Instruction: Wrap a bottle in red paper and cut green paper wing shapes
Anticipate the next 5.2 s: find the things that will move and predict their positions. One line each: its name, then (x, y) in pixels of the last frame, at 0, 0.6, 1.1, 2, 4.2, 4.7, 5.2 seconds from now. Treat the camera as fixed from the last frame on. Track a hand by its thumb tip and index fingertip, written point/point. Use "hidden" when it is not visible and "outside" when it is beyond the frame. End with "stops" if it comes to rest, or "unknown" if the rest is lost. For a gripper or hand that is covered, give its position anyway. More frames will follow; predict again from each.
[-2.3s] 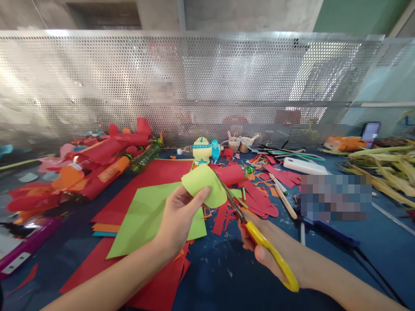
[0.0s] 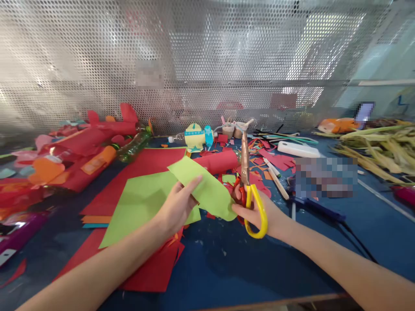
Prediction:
green paper wing cutout: (205, 188) (199, 197) (213, 242) (194, 215) (220, 225) (210, 213) (190, 206)
yellow-handled scissors: (248, 188) (249, 187) (250, 199) hidden hidden (245, 210) (244, 209)
left hand: (203, 177)/(206, 175) (197, 171)/(197, 171) (227, 203)/(229, 196) (208, 178)/(205, 177) (207, 178)/(209, 192) (205, 176)/(208, 185) (200, 169)/(198, 184)
right hand: (231, 208)/(239, 201) (233, 192)/(239, 202) (221, 214)/(234, 206) unknown

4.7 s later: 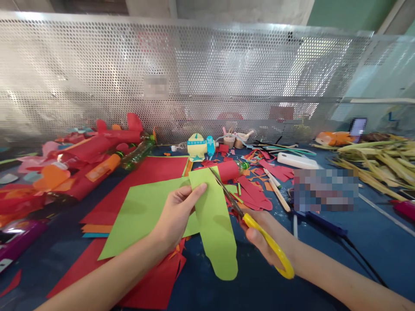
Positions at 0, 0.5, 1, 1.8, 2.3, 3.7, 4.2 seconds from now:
green paper wing cutout: (215, 223) (195, 216) (191, 231) (175, 230) (187, 245) (187, 183) (151, 206)
yellow-handled scissors: (249, 221) (248, 220) (250, 220) (250, 215) (250, 197) hidden (248, 222)
left hand: (210, 186)/(213, 195) (205, 179)/(203, 194) (214, 188)/(209, 205) (209, 190)/(209, 193) (226, 234)/(220, 230) (203, 180)/(209, 190) (203, 189)/(214, 202)
right hand: (246, 231)/(246, 235) (249, 232)/(247, 237) (255, 237)/(244, 238) (241, 223)/(255, 232) (229, 223)/(242, 212) unknown

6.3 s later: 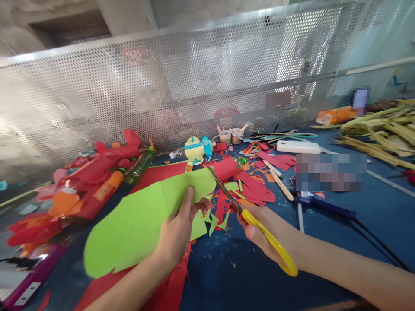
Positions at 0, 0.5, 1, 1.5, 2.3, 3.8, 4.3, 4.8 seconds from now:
green paper wing cutout: hidden (138, 202) (151, 180) (163, 179) (154, 180) (170, 176) (165, 173) (167, 174)
yellow-handled scissors: (246, 216) (246, 217) (245, 219) (245, 224) (247, 220) (244, 225) stops
right hand: (243, 231)/(249, 234) (241, 233)/(251, 233) (238, 232)/(249, 235) (245, 240)/(248, 244) (248, 235)/(250, 238) (242, 254)/(249, 238) (244, 251)/(249, 237) (246, 249)/(251, 237)

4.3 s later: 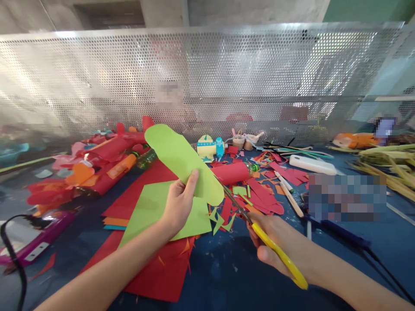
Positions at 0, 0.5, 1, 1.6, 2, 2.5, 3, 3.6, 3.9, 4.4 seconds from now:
green paper wing cutout: (185, 162) (186, 164) (186, 165) (186, 164) (184, 164) (198, 171) (216, 182) (216, 187) (214, 191) (236, 200)
yellow-handled scissors: (256, 228) (256, 227) (256, 227) (256, 226) (256, 228) (262, 206) (270, 193) (260, 204) (273, 192) (284, 190)
left hand: (201, 171)/(206, 184) (202, 172)/(206, 185) (201, 171)/(206, 185) (201, 172)/(206, 185) (201, 172)/(207, 180) (209, 178)/(219, 182) (220, 191)/(219, 191) (223, 196)/(219, 190) (229, 203)/(225, 201) (208, 176)/(224, 190)
right hand: (258, 253)/(257, 243) (259, 251)/(258, 243) (258, 252)/(257, 243) (254, 244)/(257, 239) (255, 248)/(256, 238) (241, 217)/(257, 219) (247, 205)/(260, 200) (242, 212)/(235, 221) (246, 200)/(255, 202) (262, 193)/(266, 193)

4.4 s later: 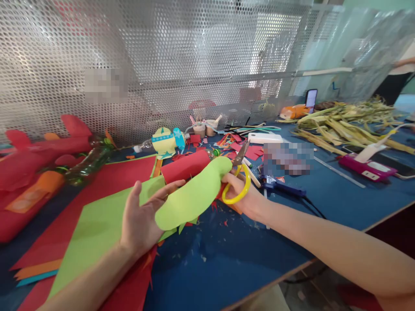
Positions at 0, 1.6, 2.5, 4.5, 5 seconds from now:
green paper wing cutout: (193, 195) (178, 202) (177, 214) (185, 225) (187, 228)
yellow-handled scissors: (238, 172) hidden (211, 221) stops
left hand: (153, 179)/(179, 189) (154, 182)/(156, 184) (169, 192)/(169, 188) (179, 197)/(178, 195) (179, 197)/(178, 196)

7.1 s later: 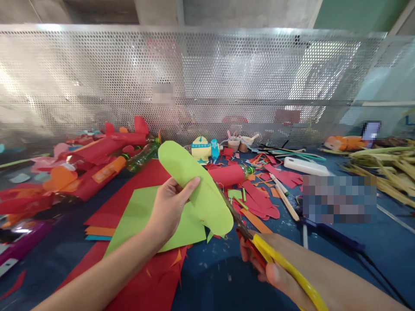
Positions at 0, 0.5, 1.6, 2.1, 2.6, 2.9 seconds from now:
green paper wing cutout: (197, 186) (196, 184) (194, 183) (187, 174) (203, 193) (205, 197)
left hand: (200, 179)/(199, 176) (199, 178)/(199, 174) (197, 177)/(196, 174) (205, 184)/(202, 178) (210, 188)/(206, 185) (213, 190)/(210, 188)
right hand: (265, 267)/(245, 267) (260, 256)/(257, 265) (254, 256)/(260, 254) (262, 263)/(257, 265) (265, 261)/(257, 262) (264, 263)/(254, 261)

